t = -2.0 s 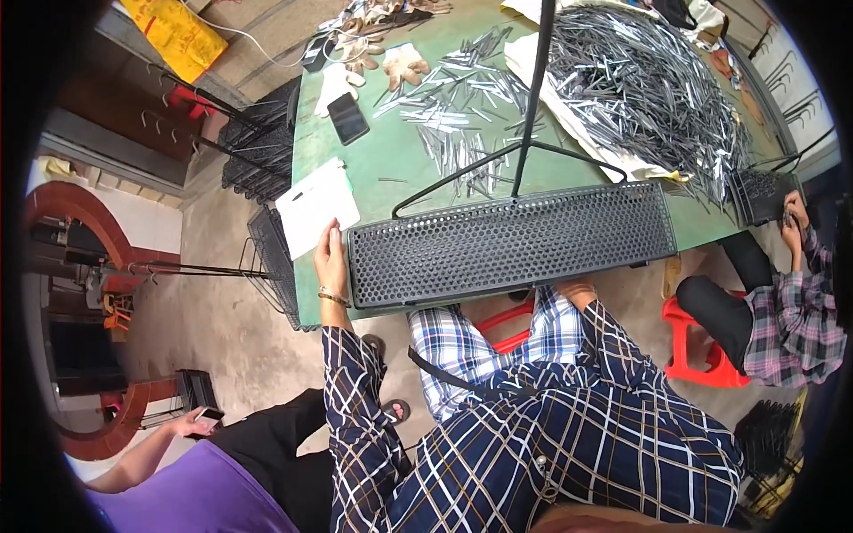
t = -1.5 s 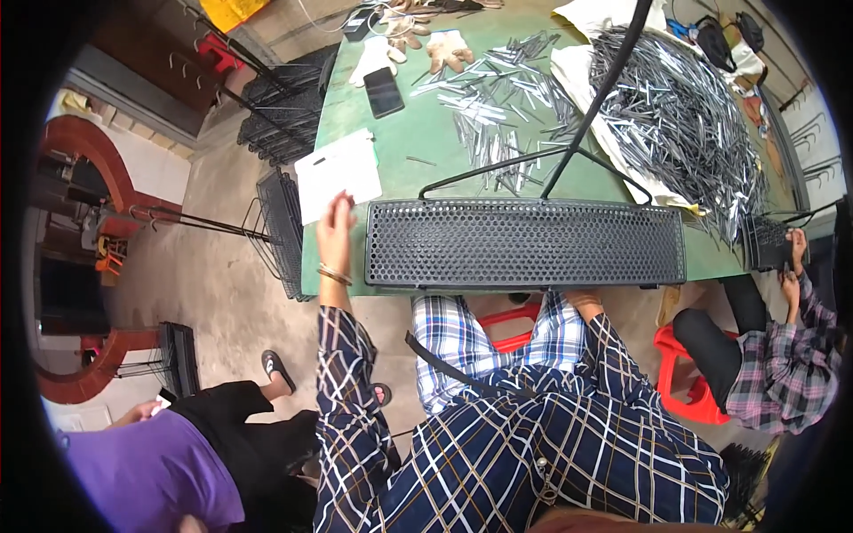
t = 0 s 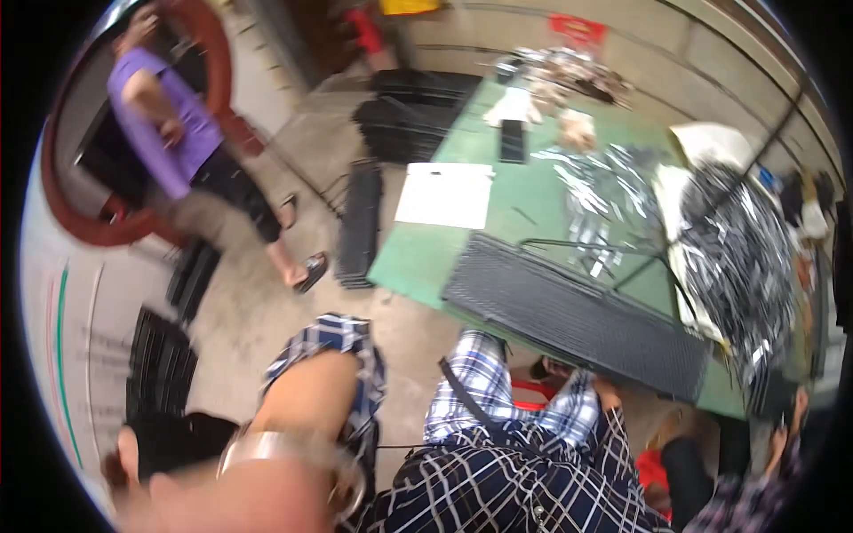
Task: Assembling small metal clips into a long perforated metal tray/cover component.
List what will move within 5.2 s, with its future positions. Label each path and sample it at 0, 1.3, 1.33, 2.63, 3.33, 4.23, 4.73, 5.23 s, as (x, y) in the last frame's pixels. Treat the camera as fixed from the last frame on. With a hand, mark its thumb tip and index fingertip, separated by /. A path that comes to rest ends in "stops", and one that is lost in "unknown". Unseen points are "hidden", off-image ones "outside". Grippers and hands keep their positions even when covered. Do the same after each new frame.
left hand: (130, 306)/(105, 175) (385, 205)/(352, 189) (394, 210)/(362, 193) (419, 252)/(412, 236) (421, 249)/(421, 237) (412, 240)/(419, 231) (433, 260)/(440, 254) (437, 266)/(444, 257)

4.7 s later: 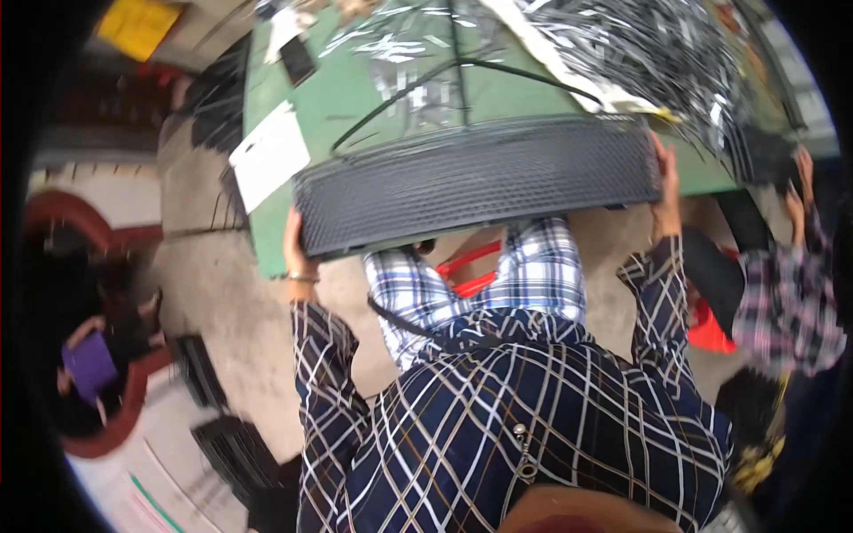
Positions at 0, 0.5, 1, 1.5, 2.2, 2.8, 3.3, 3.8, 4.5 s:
black perforated metal tray with hanger rod: (480, 184) (470, 181) (473, 173) (472, 181) (480, 186) (473, 185) (464, 194) stops
small bunch of thin metal clips: (411, 83) (411, 83) (411, 83) (411, 83) (411, 83) (411, 83) (411, 83) (413, 78) (437, 55)
left hand: (294, 215)/(302, 201) (297, 219)/(303, 203) (305, 213)/(305, 197) (300, 207)/(307, 192) (284, 214)/(292, 202) (287, 205)/(285, 188) (289, 210)/(279, 189) (285, 216)/(267, 196) (287, 219)/(261, 200)
right hand: (670, 146)/(647, 131) (662, 145)/(642, 131) (662, 142)/(644, 130) (680, 103)/(670, 103) (679, 137)/(650, 121) (673, 120)/(665, 111) (505, 72)/(452, 49) (467, 88)/(380, 81) (438, 68)/(447, 50)

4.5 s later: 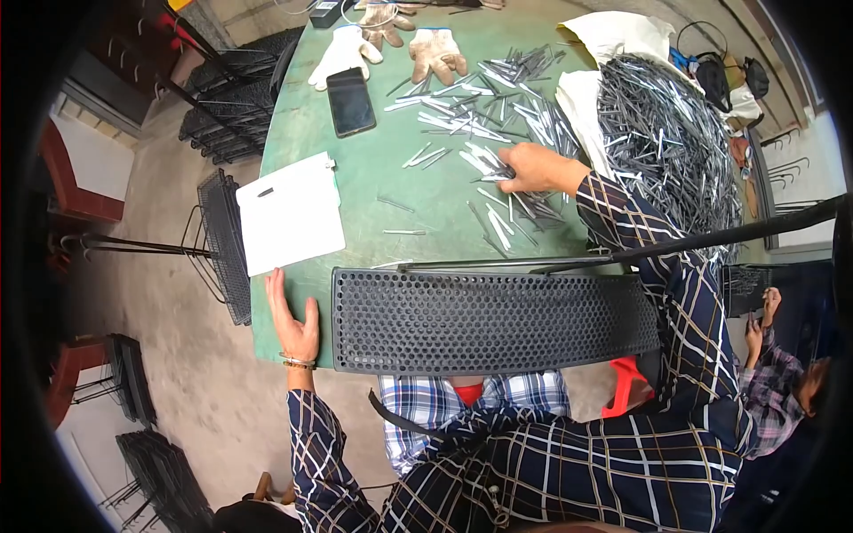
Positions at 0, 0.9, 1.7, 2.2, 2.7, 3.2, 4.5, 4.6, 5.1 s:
black perforated metal tray with hanger rod: (496, 322) (496, 322) (496, 322) (521, 303) (512, 305) (516, 299) (508, 295) stops
small bunch of thin metal clips: (509, 176) (492, 154) (476, 157) stops
left hand: (308, 302)/(282, 273) (301, 307)/(278, 277) (289, 295)/(269, 271) (308, 293)/(297, 272) (336, 298)/(320, 283) (316, 283)/(304, 267) (281, 289)/(274, 273) stops
right hand: (503, 187)/(514, 168) (465, 161)/(455, 127) (644, 243)/(641, 230) (657, 299)/(650, 293) (661, 296)/(649, 291) (652, 304)/(642, 298) (643, 302)/(628, 301) (640, 302)/(626, 299) (644, 303)/(632, 297)

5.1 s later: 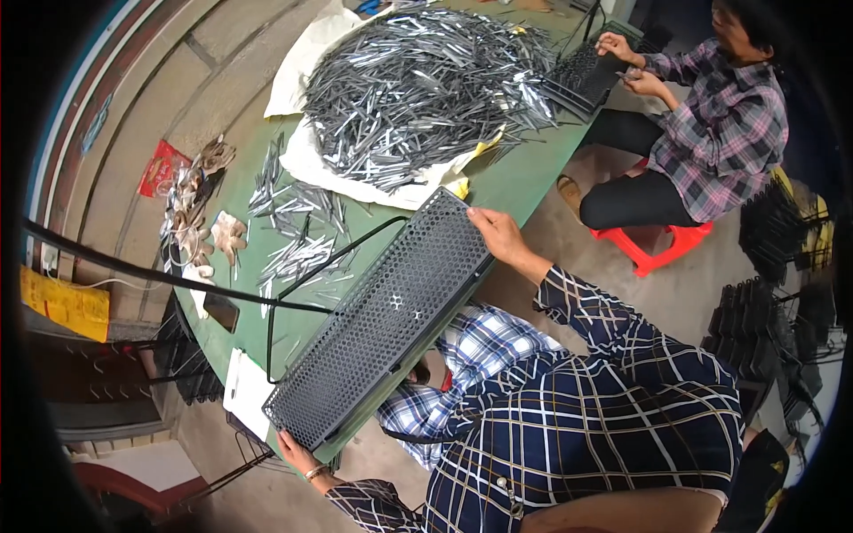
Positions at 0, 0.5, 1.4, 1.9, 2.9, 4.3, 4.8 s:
black perforated metal tray with hanger rod: (384, 317) (387, 314) (458, 300) (458, 308) stops
left hand: (282, 433)/(279, 428) (282, 430)/(280, 427) (427, 326)/(424, 305) (457, 284)/(459, 259) (524, 318)/(528, 301) stops
right hand: (473, 212)/(472, 213) (469, 214)/(466, 217) (618, 172)/(653, 148) (665, 283)/(695, 274) (732, 263)/(759, 271) (666, 277)/(699, 271) (659, 280)/(689, 270)

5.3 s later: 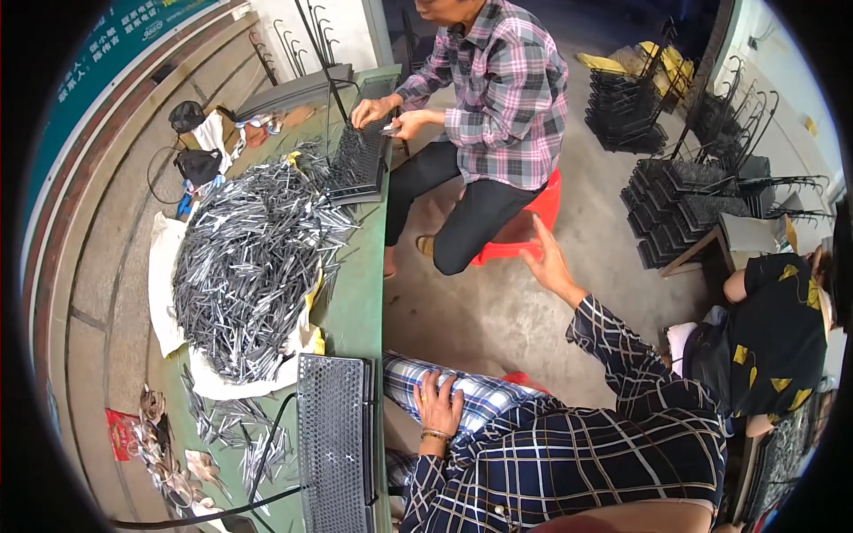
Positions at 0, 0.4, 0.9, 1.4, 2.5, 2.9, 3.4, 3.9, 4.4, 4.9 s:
right hand: (525, 254)/(539, 216) (509, 246)/(520, 208) (509, 236)/(514, 198) (503, 219)/(507, 184) (455, 410)/(479, 418) (431, 358)/(442, 366) (431, 360)/(423, 358) (433, 381)/(429, 378) (444, 350)/(429, 330) (447, 372)/(441, 367)

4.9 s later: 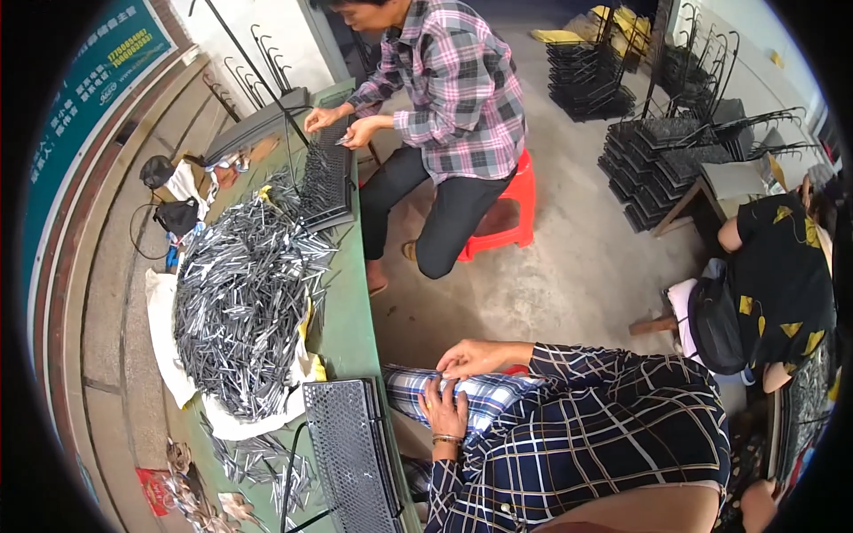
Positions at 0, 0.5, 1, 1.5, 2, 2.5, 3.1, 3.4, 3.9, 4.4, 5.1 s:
right hand: (446, 376)/(441, 372) (449, 306)/(436, 264) (480, 290)/(472, 286) (485, 283)/(470, 263) (481, 332)/(478, 330) (466, 277)/(458, 241) (457, 336)/(448, 325) (454, 340)/(449, 328) (452, 347)/(446, 336) (460, 355)/(454, 351) (462, 347)/(458, 345)

